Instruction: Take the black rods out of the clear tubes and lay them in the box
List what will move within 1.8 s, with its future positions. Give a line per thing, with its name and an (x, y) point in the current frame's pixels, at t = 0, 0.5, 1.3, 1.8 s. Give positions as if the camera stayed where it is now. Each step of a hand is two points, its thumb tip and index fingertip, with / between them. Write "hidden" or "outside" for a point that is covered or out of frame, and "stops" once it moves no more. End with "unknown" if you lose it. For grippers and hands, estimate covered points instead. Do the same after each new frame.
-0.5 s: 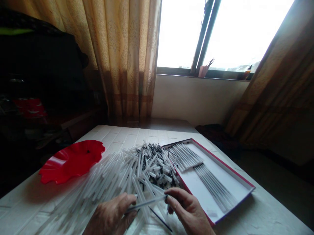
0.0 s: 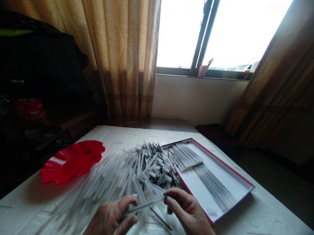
clear plastic tube: (144, 206) (139, 200) (143, 209) (120, 189)
thin black rod: (145, 206) (140, 200) (146, 208) (176, 175)
left hand: (136, 217)/(138, 209) (132, 203)/(131, 213) (136, 211)/(135, 220) (123, 193)/(122, 189)
right hand: (167, 197)/(161, 196) (167, 201)/(164, 202) (162, 205)/(161, 206) (193, 174)/(193, 176)

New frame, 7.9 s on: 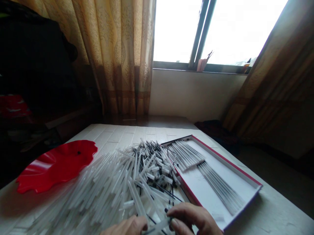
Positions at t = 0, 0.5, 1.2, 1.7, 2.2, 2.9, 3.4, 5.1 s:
clear plastic tube: hidden hidden (156, 209) (155, 206) (154, 207) (151, 209) (143, 199) hidden
thin black rod: hidden hidden (157, 209) (156, 206) (155, 207) (153, 209) (171, 193) hidden

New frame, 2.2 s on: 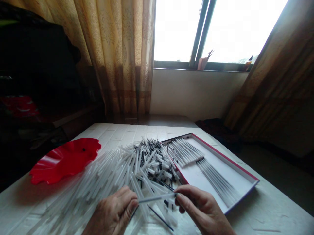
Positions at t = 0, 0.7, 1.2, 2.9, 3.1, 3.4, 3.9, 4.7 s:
clear plastic tube: (153, 198) (151, 201) (143, 191) hidden hidden hidden hidden hidden
thin black rod: (155, 198) (153, 201) (169, 186) hidden hidden hidden hidden hidden
left hand: (135, 203)/(136, 211) (136, 201)/(131, 216) (131, 193)/(129, 203) unknown
right hand: (177, 193)/(173, 199) (181, 206)/(174, 208) (190, 182)/(187, 185) outside/(153, 218) unknown

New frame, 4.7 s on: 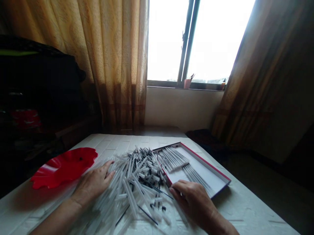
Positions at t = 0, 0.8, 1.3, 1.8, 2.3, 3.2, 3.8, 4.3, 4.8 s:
shallow red-edged box: (191, 175) (191, 175) (194, 178) (200, 186) (200, 187) (184, 192) (193, 190) stops
left hand: (112, 170)/(113, 162) (165, 176)/(167, 173) (178, 203)/(177, 203) (181, 207)/(186, 206) (147, 195)/(158, 190) (128, 175)/(137, 169) (131, 178)/(139, 172) (130, 178)/(139, 173) (144, 183)/(149, 187)
right hand: (172, 188)/(173, 198) (174, 152)/(174, 149) (169, 158)/(170, 153) (169, 161)/(170, 155) (159, 162)/(159, 158) (164, 160)/(164, 157) (165, 173)/(166, 168) (173, 169)/(173, 164) (141, 199)/(143, 207)

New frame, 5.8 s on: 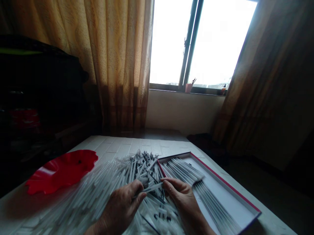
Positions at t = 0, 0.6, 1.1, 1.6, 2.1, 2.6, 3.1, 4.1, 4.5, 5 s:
clear plastic tube: (149, 189) (145, 189) (144, 189) (145, 188) (144, 187) (138, 184) (141, 190) (124, 171) (129, 178) (133, 185)
thin black rod: (150, 188) (146, 189) (145, 189) (146, 188) (145, 187) (139, 184) (143, 190) (148, 186) (149, 185) (149, 183)
left hand: (143, 192)/(141, 197) (140, 192)/(140, 194) (141, 195)/(139, 193) (139, 189)/(138, 193) (137, 193)/(138, 189) (134, 184)/(129, 196) (136, 192)/(132, 201) (130, 176)/(129, 177) (138, 183)/(138, 181) (134, 176)/(137, 180)
right hand: (163, 180)/(159, 181) (161, 180)/(159, 186) (161, 183)/(157, 180) (161, 183)/(157, 180) (160, 184)/(157, 182) (157, 188)/(155, 186) (156, 189)/(154, 187) (161, 199)/(155, 205) (152, 202)/(148, 194) (142, 204)/(147, 224)

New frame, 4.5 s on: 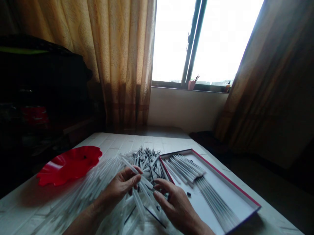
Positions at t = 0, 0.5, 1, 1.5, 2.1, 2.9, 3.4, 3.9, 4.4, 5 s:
clear plastic tube: (133, 170) (138, 176) (126, 169) hidden hidden hidden hidden hidden hidden hidden
clear tube with black rod: hidden hidden hidden hidden hidden hidden hidden (143, 191) (150, 193) (150, 192)
left hand: (142, 174)/(142, 174) (139, 167)/(141, 172) (122, 154)/(121, 159) (134, 169)/(132, 165) (132, 169)/(132, 165) (130, 169)/(132, 163) (132, 171)/(133, 164) (142, 179)/(146, 181) (150, 199)/(147, 207) (146, 196)/(144, 203)
right hand: (155, 192)/(151, 185) (147, 193)/(151, 210) (155, 198)/(157, 206) (172, 179)/(173, 189) (190, 170)/(189, 165) (178, 172)/(177, 176) (179, 179)/(182, 178) (154, 211)/(151, 213) (162, 178)/(158, 186) (159, 185)/(158, 185)

